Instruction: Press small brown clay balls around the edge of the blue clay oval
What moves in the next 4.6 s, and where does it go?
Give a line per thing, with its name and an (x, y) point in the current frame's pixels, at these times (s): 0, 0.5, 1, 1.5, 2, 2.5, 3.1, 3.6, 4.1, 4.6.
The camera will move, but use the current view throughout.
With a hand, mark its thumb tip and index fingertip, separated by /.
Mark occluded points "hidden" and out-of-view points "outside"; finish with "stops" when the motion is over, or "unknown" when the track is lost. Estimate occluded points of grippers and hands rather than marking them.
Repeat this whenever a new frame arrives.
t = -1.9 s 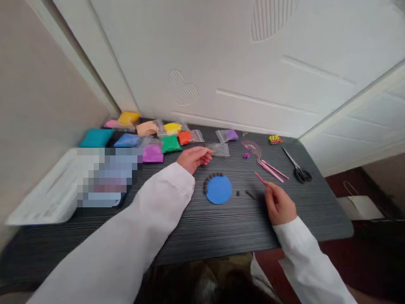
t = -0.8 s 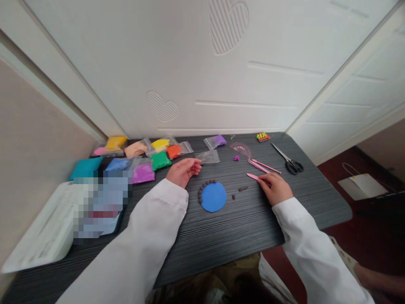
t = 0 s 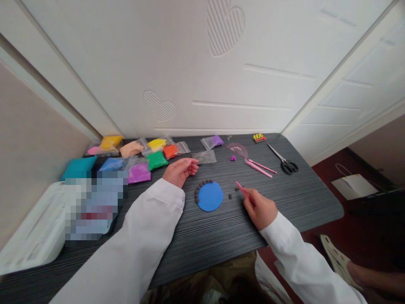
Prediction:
pink clay knife: (242, 188) (242, 190) (238, 185) (238, 188) (245, 184) (244, 186) (246, 186) (248, 183) (248, 180) (252, 178)
brown clay strip piece: (238, 188) (238, 188) (238, 188) (238, 188) (238, 188) (238, 188) (242, 184) (244, 179) (245, 176) (245, 176)
right hand: (247, 197)/(242, 190) (246, 197)/(242, 191) (244, 196)/(242, 191) (245, 196)/(239, 189) (252, 192)/(247, 187) (251, 193)/(245, 188) (252, 194)/(249, 193) (253, 190)/(249, 183) (254, 185)/(250, 180) (258, 180)/(254, 176)

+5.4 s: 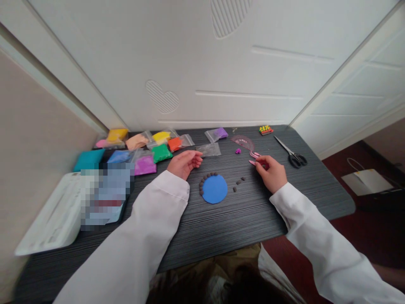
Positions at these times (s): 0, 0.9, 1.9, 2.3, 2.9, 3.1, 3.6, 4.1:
blue clay oval: (215, 189) (215, 189) (218, 186) (217, 183) (207, 175) (202, 175) (203, 176) (203, 178)
left hand: (195, 154)/(201, 154) (200, 158)/(200, 149) (223, 198)/(225, 196) (219, 196)/(221, 190) (196, 179)/(192, 176) (199, 181)/(194, 176) (202, 183)/(195, 177) (205, 188)/(199, 180)
right hand: (257, 164)/(257, 161) (247, 145)/(245, 151) (250, 145)/(248, 142) (250, 144)/(248, 142) (248, 145)/(248, 142) (249, 145)/(247, 143) (247, 146)/(245, 144) (247, 145)/(247, 148)

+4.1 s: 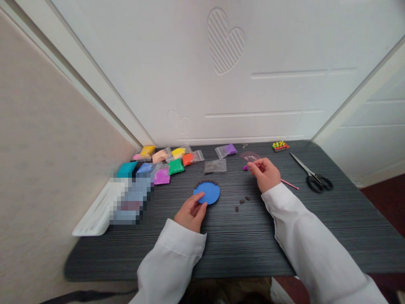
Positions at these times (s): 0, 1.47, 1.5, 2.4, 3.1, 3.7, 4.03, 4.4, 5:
small brown clay piece: (237, 209) (155, 147) (155, 146) (184, 165) (188, 164) hidden hidden hidden hidden
brown clay strip piece: hidden hidden hidden (239, 172) (238, 173) (237, 175) (235, 179) (233, 182) (235, 185)
left hand: (207, 203)/(203, 194) (159, 150)/(158, 145) (156, 148)/(155, 143) (184, 165)/(184, 166) (187, 168)/(188, 162) (188, 168)/(184, 169) (188, 169)/(191, 163) stops
right hand: (250, 163)/(253, 165) (254, 161)/(251, 167) (254, 162)/(252, 170) (241, 174)/(245, 170) (241, 175)/(242, 171) (239, 177)/(241, 173) (238, 179)/(234, 178) (237, 186)/(233, 182) (237, 190)/(235, 182)

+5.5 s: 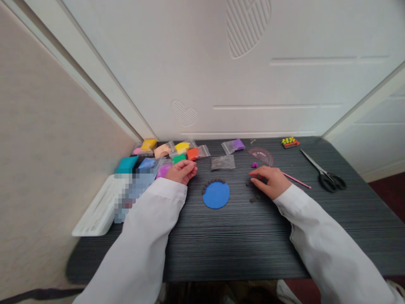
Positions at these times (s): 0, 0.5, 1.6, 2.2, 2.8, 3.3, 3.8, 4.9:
small brown clay piece: (252, 200) (252, 200) (225, 187) hidden hidden hidden hidden hidden
left hand: (195, 164)/(193, 165) (194, 165)/(193, 163) (218, 188)/(219, 177) (222, 192)/(223, 180) (223, 190)/(224, 183) (223, 188)/(224, 181) (222, 184)/(221, 182) (223, 189)/(221, 183)
right hand: (253, 180)/(250, 176) (258, 203)/(252, 194) (229, 192)/(228, 187) (227, 190)/(225, 185) (227, 189)/(224, 185) (226, 189)/(225, 185) (227, 190)/(225, 185) (224, 192)/(223, 188)

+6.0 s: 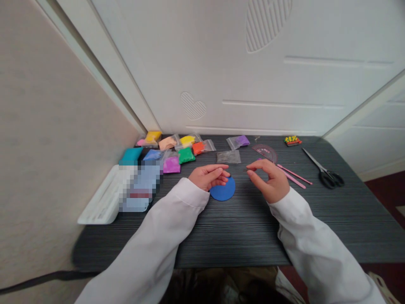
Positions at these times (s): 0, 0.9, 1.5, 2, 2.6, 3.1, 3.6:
small brown clay piece: hidden hidden (224, 173) hidden hidden hidden (226, 206)
left hand: (225, 172)/(228, 168) (230, 173)/(230, 174) (227, 174)/(227, 165) (225, 173)/(228, 168) (208, 155)/(211, 169) (202, 152)/(208, 152) (221, 176)/(233, 160)
right hand: (250, 174)/(247, 169) (268, 166)/(265, 161) (254, 178)/(250, 177) (252, 178)/(246, 174) (254, 178)/(247, 169) (270, 159)/(266, 149) (289, 195)/(272, 156)

